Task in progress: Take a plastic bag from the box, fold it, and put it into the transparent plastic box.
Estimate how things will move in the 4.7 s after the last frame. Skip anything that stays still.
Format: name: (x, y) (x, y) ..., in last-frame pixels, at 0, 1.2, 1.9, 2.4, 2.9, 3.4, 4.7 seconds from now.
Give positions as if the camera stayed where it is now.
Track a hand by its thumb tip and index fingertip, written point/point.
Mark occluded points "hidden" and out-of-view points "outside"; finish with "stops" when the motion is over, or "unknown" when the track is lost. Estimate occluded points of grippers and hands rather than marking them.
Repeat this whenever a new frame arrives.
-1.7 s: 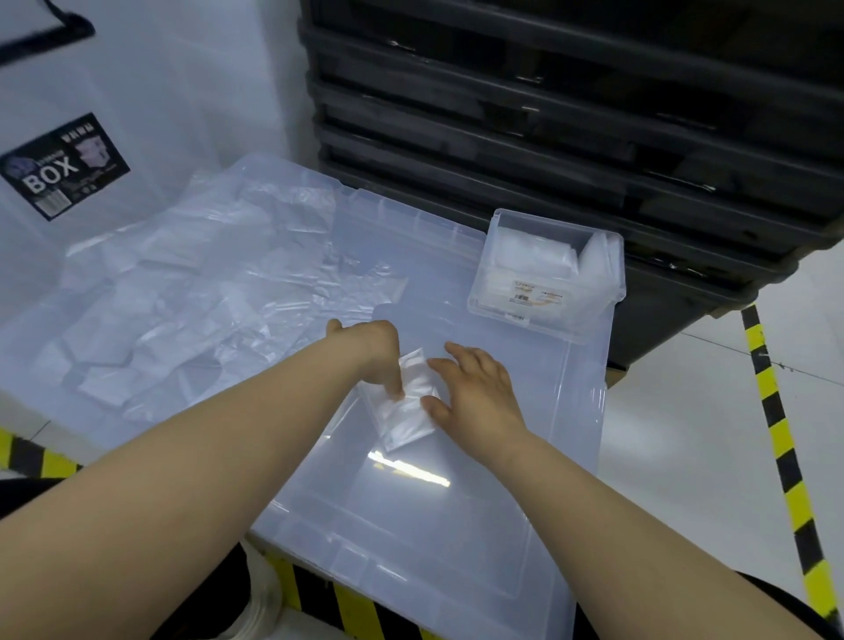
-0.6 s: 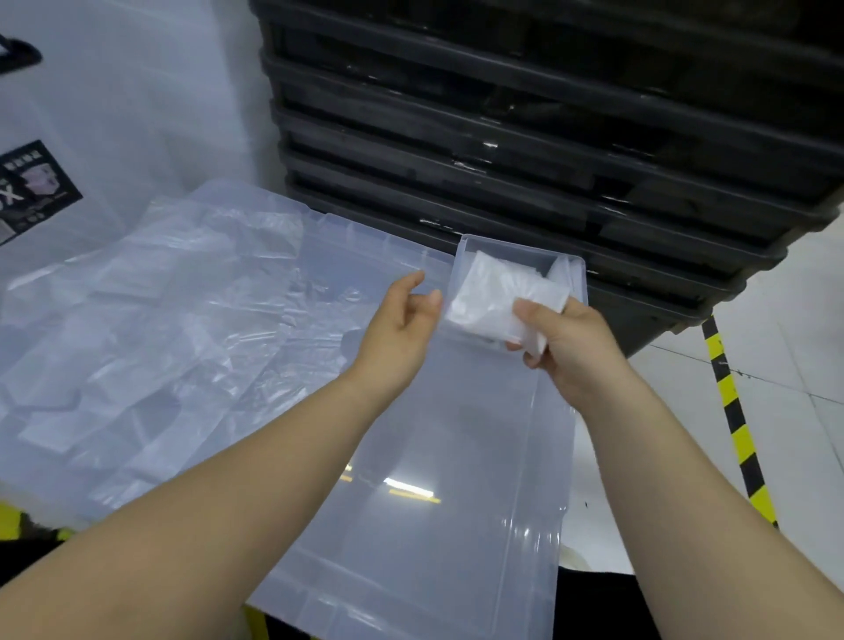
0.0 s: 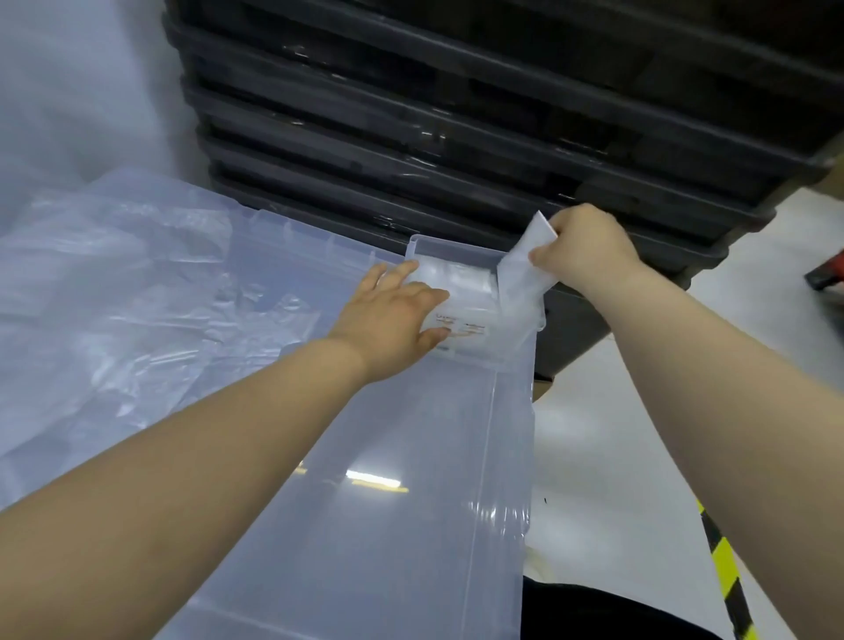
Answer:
folded translucent plastic bag: (524, 271) (514, 298) stops
translucent plastic bag: hidden hidden hidden (184, 391) (178, 393) (179, 416) (231, 466)
left hand: (450, 317)/(450, 276) (445, 317)/(439, 282) (394, 355)/(393, 326) (130, 433)/(98, 365) (132, 441)/(133, 433) (236, 504)/(235, 504) (148, 478)/(149, 494)
right hand: (539, 252)/(538, 252) (510, 269)/(522, 287) (418, 345)/(417, 344) (341, 473)/(345, 380) (323, 464)/(340, 383) (281, 451)/(272, 437) (310, 569)/(311, 578)

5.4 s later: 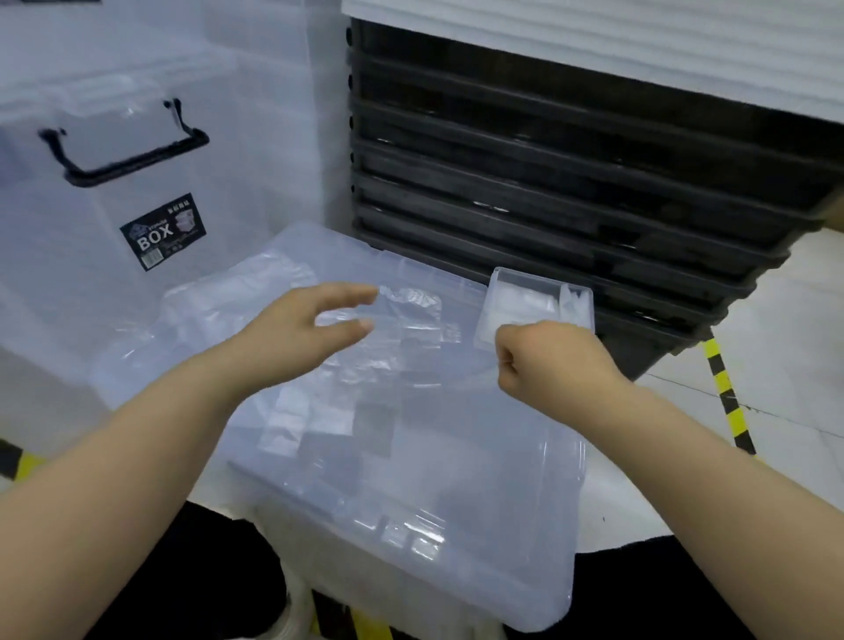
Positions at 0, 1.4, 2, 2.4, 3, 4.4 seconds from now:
translucent plastic bag: (396, 369) (404, 396) (402, 399) (393, 398) (386, 394) (400, 405)
left hand: (378, 314)/(388, 280) (377, 421)/(359, 438) (394, 395)/(395, 391) (447, 439)/(416, 409) (432, 464)/(402, 400) (418, 408)/(402, 413)
right hand: (509, 350)/(509, 354) (489, 418)/(491, 425) (480, 400)/(476, 410) (469, 388)/(478, 388) (430, 419)/(429, 385) (458, 401)/(453, 407)

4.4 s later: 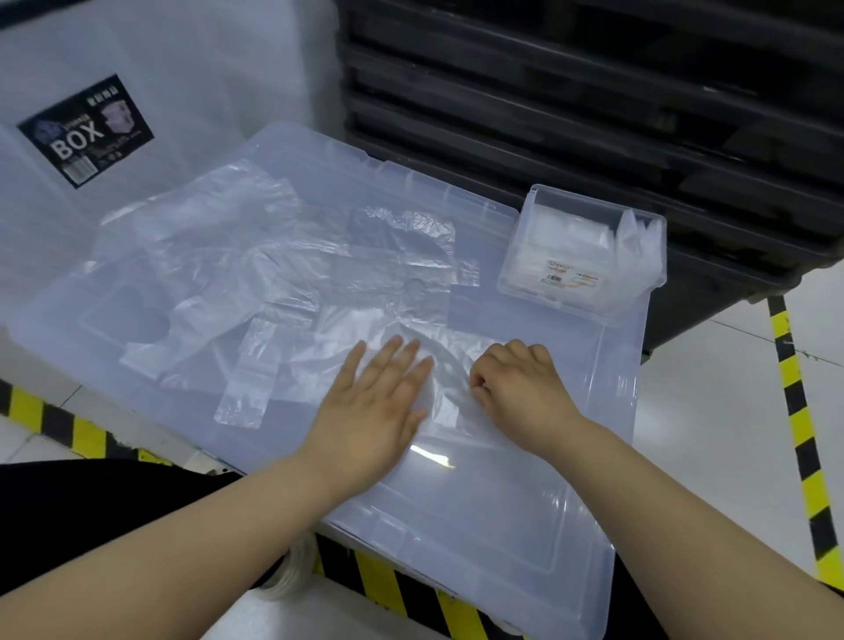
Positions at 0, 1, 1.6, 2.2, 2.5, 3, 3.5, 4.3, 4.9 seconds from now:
translucent plastic bag: (402, 369) (380, 377) (394, 377) (417, 368) (426, 363) (420, 383) (416, 383) (404, 388) (422, 392)
left hand: (423, 382)/(405, 378) (364, 408)/(320, 350) (372, 439)/(375, 417) (356, 341)/(355, 345) (376, 340)/(365, 296) (398, 346)/(388, 314) (364, 334)/(368, 329) (339, 312)/(348, 299) (381, 388)/(378, 348)
right hand: (476, 367)/(469, 372) (444, 419)/(469, 392) (494, 442)/(473, 422) (507, 365)/(500, 357) (507, 351)/(521, 320) (457, 402)/(446, 333) (473, 410)/(450, 339) (478, 414)/(452, 341) (487, 418)/(455, 345)

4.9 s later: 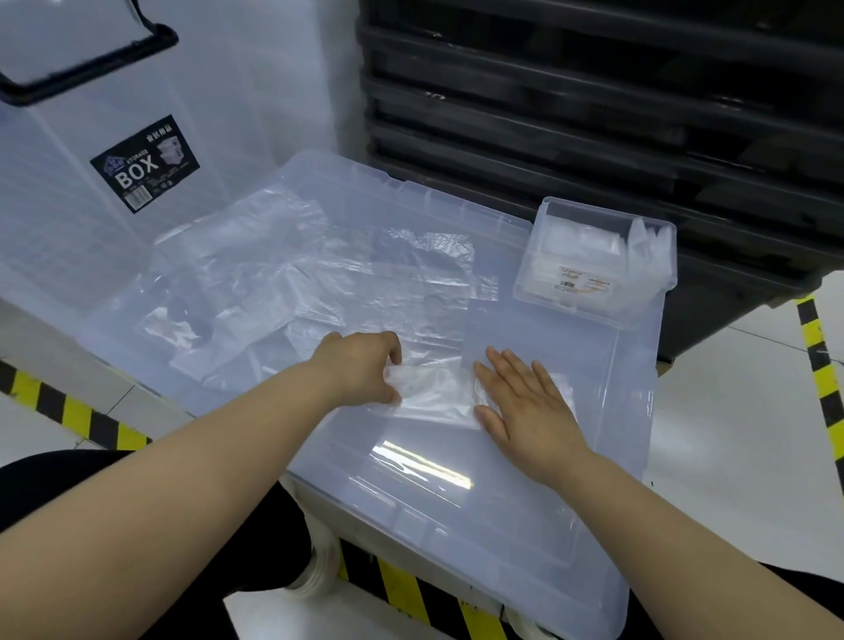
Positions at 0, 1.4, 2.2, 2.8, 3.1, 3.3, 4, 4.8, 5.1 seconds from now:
translucent plastic bag: (442, 392) (458, 395) (495, 395) (497, 412) (502, 370) (480, 405) (480, 408) (476, 400) (465, 387)
left hand: (403, 389)/(400, 352) (517, 423)/(521, 362) (468, 371)/(466, 344) (502, 413)/(486, 395) (512, 375)/(493, 377) (479, 367)/(486, 377) (499, 426)/(488, 350) (468, 432)/(485, 420) (448, 425)/(454, 431)
right hand: (502, 410)/(472, 349) (498, 404)/(492, 349) (564, 387)/(573, 361) (582, 345)/(573, 348) (595, 322)/(604, 278) (538, 366)/(523, 334) (487, 412)/(470, 368) (484, 401)/(472, 360) (522, 426)/(481, 415)

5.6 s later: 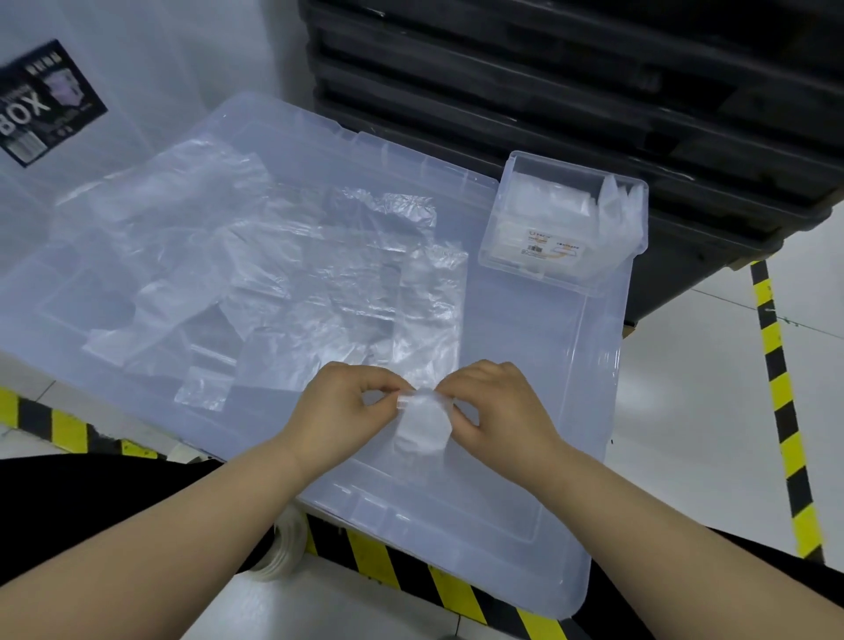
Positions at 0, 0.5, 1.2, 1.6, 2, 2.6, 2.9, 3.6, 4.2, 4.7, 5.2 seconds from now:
translucent plastic bag: (427, 363) (428, 352) (420, 341) (421, 336) (421, 328) (431, 334) (430, 348) (427, 346) (429, 355) (429, 355) (452, 316)
left hand: (416, 389)/(423, 404) (409, 333)/(418, 330) (422, 411)/(414, 401) (420, 423)/(424, 395) (410, 394)/(418, 359) (409, 341)/(410, 365) (403, 336)/(407, 346) (424, 369)/(426, 302) (432, 341)/(427, 297) (436, 344)/(425, 320) (454, 306)/(437, 302)
right hand: (432, 394)/(432, 410) (449, 361)/(462, 387) (444, 343)/(469, 343) (464, 435)/(445, 397) (453, 374)/(451, 385) (447, 354)/(456, 371) (453, 338)/(468, 363) (450, 332)/(449, 313) (437, 343)/(454, 306) (452, 355)/(460, 325) (458, 331)/(474, 291)

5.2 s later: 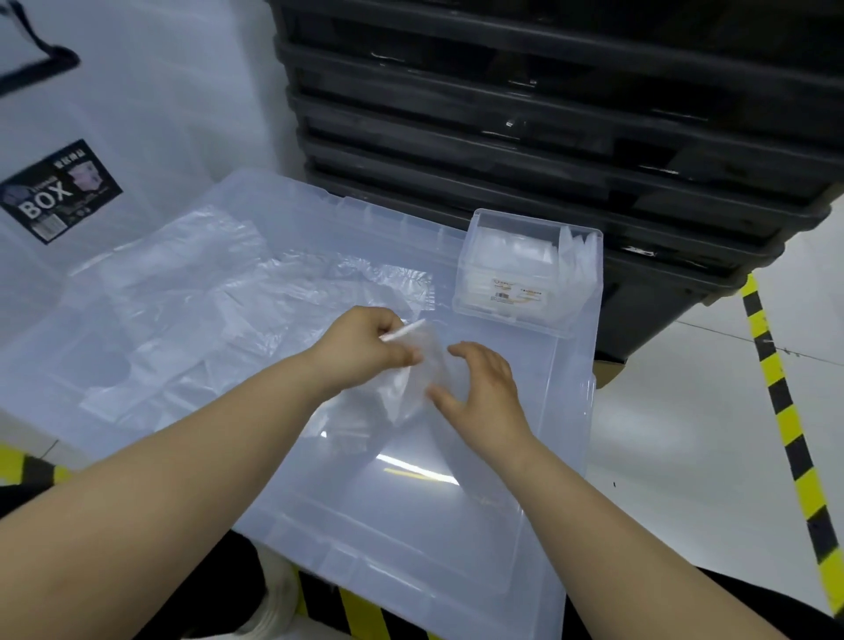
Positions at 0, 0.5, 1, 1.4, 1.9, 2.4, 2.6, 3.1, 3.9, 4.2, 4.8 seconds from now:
translucent plastic bag: (413, 363) (443, 351) (500, 202) (522, 246) (505, 250) (512, 262) (509, 257) (498, 254) stops
translucent plastic bag: (323, 317) (323, 317) (323, 317) (323, 317) (323, 317) (323, 317) (323, 317) (323, 317) (336, 369) (337, 379) (333, 373)
left hand: (421, 353)/(402, 350) (438, 290)/(432, 283) (460, 269)/(472, 245) (462, 275)/(474, 242) (466, 274)/(476, 243) (461, 276)/(469, 245) (398, 333)/(417, 310) (281, 438)/(294, 374) (316, 480)/(341, 402) (319, 462)/(309, 465) (344, 505)/(352, 459)
right hand: (429, 376)/(444, 337) (463, 342)/(462, 341) (520, 201)/(517, 199) (543, 237)/(534, 233) (514, 232)/(505, 212) (483, 259)/(481, 255) (484, 226)/(479, 230) (371, 382)/(347, 349) (339, 445)/(343, 453) (342, 498)/(361, 472) (413, 483)/(412, 472)

